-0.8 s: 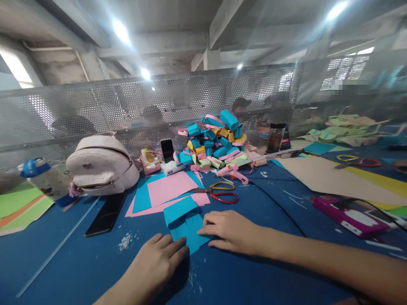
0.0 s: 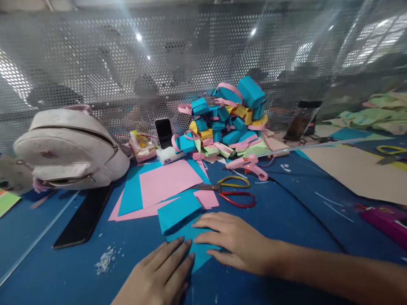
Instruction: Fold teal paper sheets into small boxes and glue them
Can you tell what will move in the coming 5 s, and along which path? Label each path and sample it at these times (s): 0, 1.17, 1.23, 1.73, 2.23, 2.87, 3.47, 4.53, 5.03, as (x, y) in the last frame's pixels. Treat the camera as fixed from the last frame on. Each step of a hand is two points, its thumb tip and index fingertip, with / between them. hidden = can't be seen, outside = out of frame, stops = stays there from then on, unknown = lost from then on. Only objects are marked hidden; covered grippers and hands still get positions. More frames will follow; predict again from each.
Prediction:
partly folded teal paper box: (186, 230) (186, 226) (186, 226) (188, 228) (188, 226) (187, 225) (186, 233) (186, 239) (186, 236)
left hand: (186, 274)/(197, 256) (185, 268)/(198, 246) (185, 268)/(197, 245) (189, 262)/(193, 256) (192, 262)/(197, 262) (192, 282)/(198, 261) outside/(188, 259) outside/(190, 296) outside/(211, 291)
right hand: (208, 253)/(196, 243) (210, 250)/(196, 242) (210, 252)/(197, 245) (209, 258)/(209, 258) (211, 257)/(211, 258) (212, 267)/(203, 261) (212, 274)/(201, 268) (213, 282)/(201, 276) (215, 283)/(203, 276)

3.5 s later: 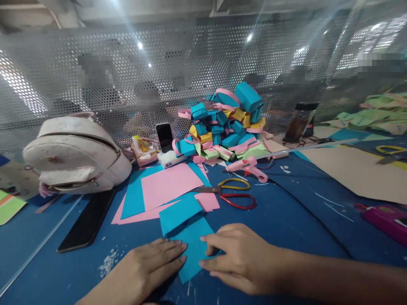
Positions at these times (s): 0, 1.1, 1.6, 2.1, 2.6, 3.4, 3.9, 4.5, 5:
partly folded teal paper box: (188, 234) (187, 240) (188, 236) (188, 231) (188, 228) (189, 247) (213, 267) outside (221, 303)
left hand: outside/(190, 259) outside/(192, 296) outside/(212, 289) outside/(210, 272) (198, 304)/(214, 271) (190, 301)/(208, 280) outside/(207, 300) (182, 287)/(191, 304) (189, 282)/(188, 297)
right hand: (213, 273)/(203, 268) (214, 281)/(203, 276) (216, 283)/(204, 276) unknown

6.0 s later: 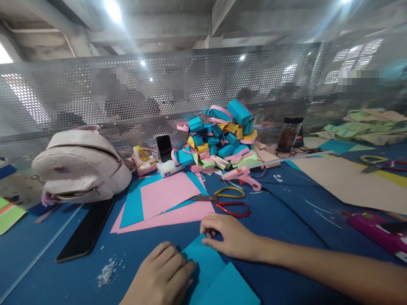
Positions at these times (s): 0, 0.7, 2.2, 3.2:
partly folded teal paper box: (215, 274) (217, 279) (217, 292) (214, 287)
left hand: (190, 273)/(199, 266) (193, 276)/(204, 253) (187, 282)/(210, 256) outside/(187, 292)
right hand: (206, 242)/(206, 239) (206, 242)/(208, 240) (211, 249)/(211, 249) (205, 248)/(208, 247)

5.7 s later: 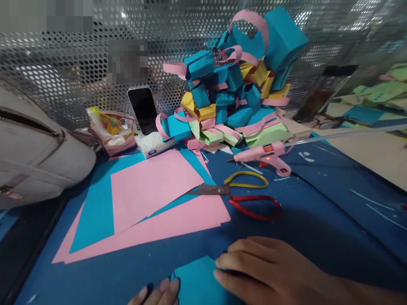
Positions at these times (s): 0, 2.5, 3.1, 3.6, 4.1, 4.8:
partly folded teal paper box: (200, 286) (197, 285) (195, 291) outside hidden hidden
right hand: (241, 278)/(217, 278) (235, 277)/(217, 283) (240, 283)/(216, 283) outside unknown

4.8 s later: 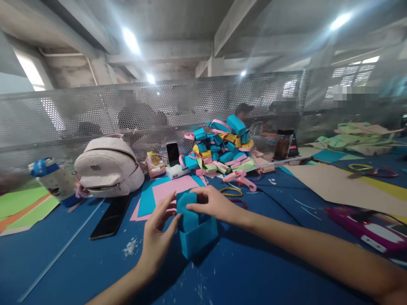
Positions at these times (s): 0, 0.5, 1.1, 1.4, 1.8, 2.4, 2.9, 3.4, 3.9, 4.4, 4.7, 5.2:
partly folded teal paper box: (196, 226) (199, 225) (210, 242) (211, 248) (212, 250) (213, 253) (213, 254) (208, 247) stops
left hand: (179, 213)/(175, 192) (182, 217)/(188, 221) (190, 231)/(193, 240) (190, 233)/(195, 235) (192, 230)/(191, 236) (190, 229)/(189, 236) (189, 228)/(186, 237) (186, 225)/(181, 236) (186, 228)/(183, 237) (187, 232)/(186, 239) stops
right hand: (184, 208)/(184, 207) (194, 197)/(184, 209) (195, 218)/(184, 214) (196, 220)/(184, 217) (193, 223)/(190, 220) (191, 228)/(192, 226) (193, 225)/(191, 224) (195, 209)/(188, 219) (190, 224)/(185, 210) (192, 224)/(190, 218) stops

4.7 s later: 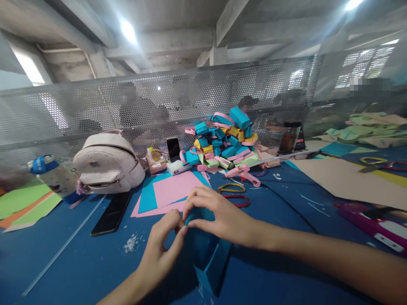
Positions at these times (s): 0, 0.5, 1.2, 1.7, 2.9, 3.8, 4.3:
partly folded teal paper box: (209, 250) (208, 248) (203, 237) (193, 222) (197, 235) (196, 225) (197, 235)
left hand: (186, 226)/(183, 237) (186, 229)/(184, 240) (181, 222)/(180, 232) (169, 205)/(170, 211) (174, 212)/(175, 208) (196, 206)/(193, 202) (186, 202)/(184, 209)
right hand: (189, 225)/(186, 219) (189, 225)/(187, 221) (192, 204)/(197, 204) (197, 198)/(196, 197) (192, 207)/(195, 205) (195, 201)/(193, 198) (193, 200)/(195, 199)

